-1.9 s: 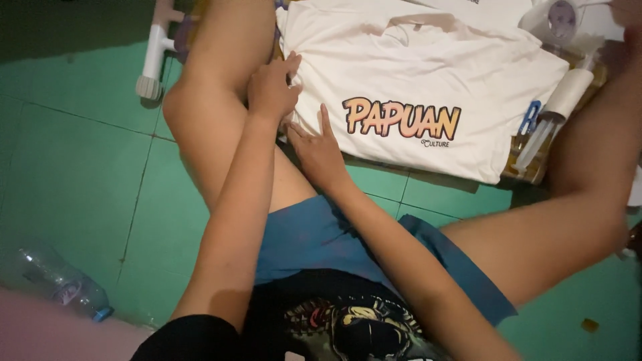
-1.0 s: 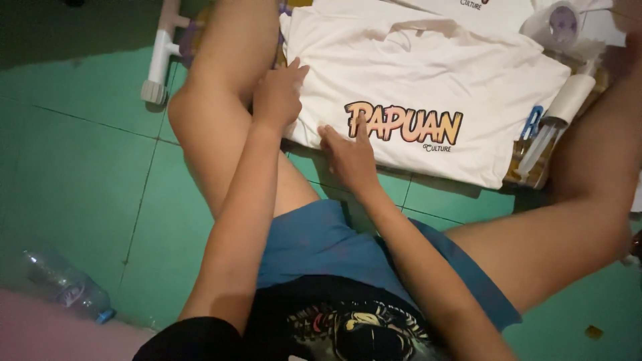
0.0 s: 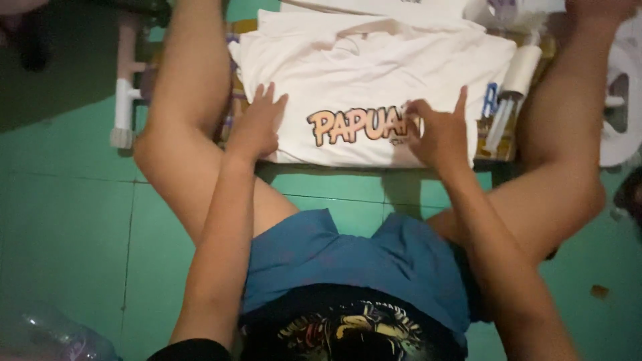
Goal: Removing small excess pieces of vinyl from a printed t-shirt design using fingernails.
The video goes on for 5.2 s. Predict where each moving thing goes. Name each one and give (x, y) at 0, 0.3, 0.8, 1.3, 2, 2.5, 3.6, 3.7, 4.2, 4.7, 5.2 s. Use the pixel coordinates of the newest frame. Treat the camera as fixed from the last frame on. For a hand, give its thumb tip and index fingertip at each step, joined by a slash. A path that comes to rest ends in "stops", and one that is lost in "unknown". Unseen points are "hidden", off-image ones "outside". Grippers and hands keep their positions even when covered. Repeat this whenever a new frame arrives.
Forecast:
small piece of clear tape: (406, 106) (434, 104) (437, 103) (449, 122) (513, 111) (497, 100) (443, 99) (446, 96) (516, 72) (478, 72) (545, 54)
left hand: (272, 139)/(284, 98) (336, 140)/(328, 89) (347, 145)/(334, 91) (348, 145)/(334, 92) (349, 146)/(334, 94) (348, 144)/(333, 92) (341, 144)/(328, 92) stops
right hand: (412, 124)/(413, 112) (432, 119)/(437, 110) (438, 112)/(440, 108) (443, 139)/(447, 135) (528, 106)/(533, 103) (496, 116)/(489, 102) (445, 110)/(442, 96) (439, 116)/(440, 116) (519, 77)/(520, 72) (473, 93)/(476, 81) (551, 66)/(558, 58)

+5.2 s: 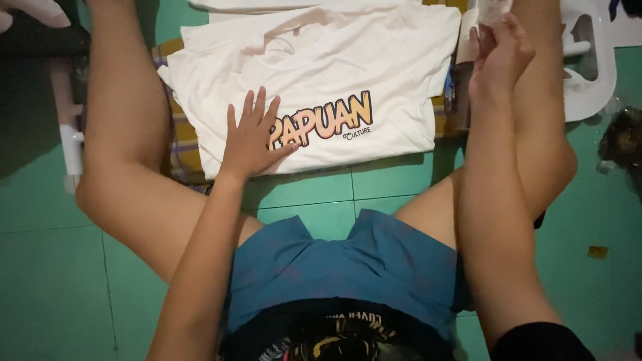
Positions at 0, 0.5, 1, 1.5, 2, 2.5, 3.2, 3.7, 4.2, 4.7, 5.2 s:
small piece of clear tape: (492, 12) (411, 27) (420, 31) (395, 42) (340, 66) (354, 67) (379, 105) (400, 71) (355, 117) (346, 126) (386, 81)
left hand: (296, 147)/(276, 98) (295, 147)/(275, 98) (297, 147)/(278, 100) (297, 150)/(275, 100) (254, 107)/(233, 78) (257, 108)/(231, 78) stops
right hand: (500, 24)/(506, 14) (396, 55)/(409, 32) (422, 45)/(427, 27) (394, 64)/(396, 35) (330, 103)/(340, 69) (359, 86)/(356, 47) (383, 120)/(379, 108) (402, 86)/(402, 63) (360, 135)/(353, 124) (349, 147)/(347, 134) (390, 97)/(387, 80)

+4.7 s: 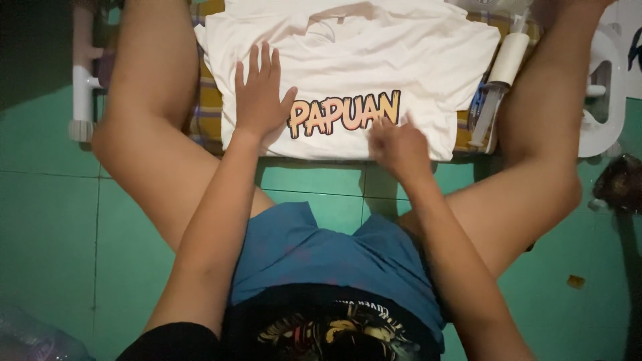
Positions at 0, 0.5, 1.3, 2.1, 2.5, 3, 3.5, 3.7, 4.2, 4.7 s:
small piece of clear tape: (377, 122) (433, 86) (375, 80) (314, 101) (345, 71) (307, 112) (329, 104) (334, 102) (364, 100) (426, 81)
right hand: (375, 143)/(376, 131) (432, 102)/(434, 85) (371, 104)/(366, 91) (312, 117)/(312, 100) (350, 85)/(353, 73) (315, 124)/(308, 103) (335, 124)/(334, 104) (341, 111)/(339, 99) (366, 124)/(366, 98) (428, 100)/(427, 79)

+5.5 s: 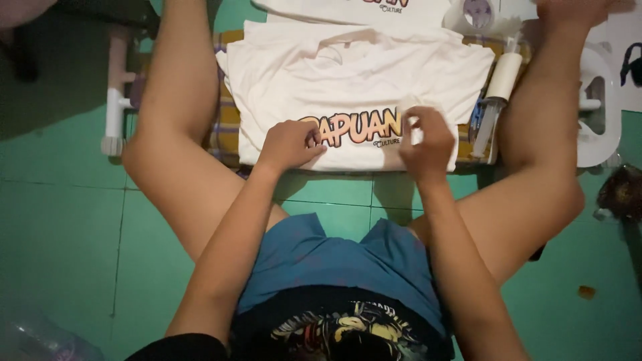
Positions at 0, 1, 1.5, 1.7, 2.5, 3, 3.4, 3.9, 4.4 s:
small piece of clear tape: (408, 105) (405, 124) (386, 123) (430, 102) (426, 126) (379, 144) (396, 143) (377, 144) (390, 149)
left hand: (322, 151)/(315, 145) (317, 140)/(306, 129) (313, 139)/(305, 129) (311, 138)/(304, 128) (370, 171)/(372, 119) stops
right hand: (408, 117)/(404, 115) (405, 124)/(406, 120) (385, 140)/(385, 138) (431, 113)/(430, 112) (428, 130)/(426, 129) (382, 159)/(388, 150) (398, 144)/(399, 142) (383, 156)/(381, 148) (393, 155)/(400, 153)

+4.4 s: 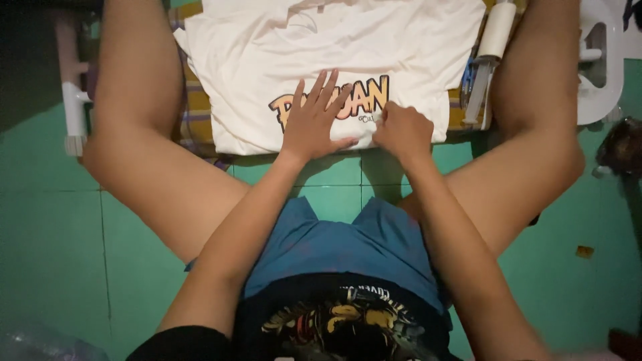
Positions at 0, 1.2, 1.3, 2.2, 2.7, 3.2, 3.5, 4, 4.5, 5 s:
small piece of clear tape: (378, 118) (366, 104) (363, 104) (373, 103) (377, 100) (373, 90) (373, 88) (423, 63) (382, 83) (431, 63)
left hand: (357, 142)/(351, 86) (330, 105)/(319, 67) (329, 105)/(317, 67) (328, 105)/(317, 68) (331, 104)/(319, 68) (331, 110)/(317, 72) (327, 111)/(314, 77) (322, 113)/(317, 87) (361, 147)/(362, 138) (359, 151)/(360, 145)
right hand: (381, 125)/(389, 122) (374, 111)/(371, 101) (375, 119)/(369, 103) (377, 110)/(375, 102) (383, 109)/(385, 101) (380, 119)/(371, 98) (372, 115)/(377, 94) (417, 81)/(422, 62) (382, 106)/(383, 88) (429, 74)/(437, 64)

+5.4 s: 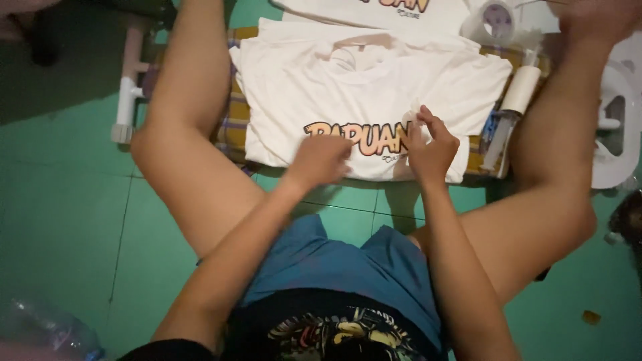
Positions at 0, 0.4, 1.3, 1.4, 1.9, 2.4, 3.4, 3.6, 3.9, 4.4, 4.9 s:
small piece of clear tape: (414, 114) (389, 119) (301, 64) (292, 66) (295, 85) (292, 55) (364, 70) (379, 55) (381, 50) (390, 27) (375, 23)
left hand: (340, 167)/(341, 158) (268, 155)/(271, 155) (294, 125)/(267, 70) (294, 127)/(268, 71) (294, 128)/(266, 70) (299, 127)/(256, 70) (296, 127)/(258, 72) stops
right hand: (414, 125)/(418, 115) (394, 122)/(398, 115) (307, 83)/(302, 74) (300, 89)/(294, 56) (300, 94)/(300, 82) (299, 65)/(288, 46) (366, 81)/(363, 69) (387, 62)/(384, 57) (378, 57)/(390, 46) (391, 33)/(393, 25) (376, 31)/(373, 28)

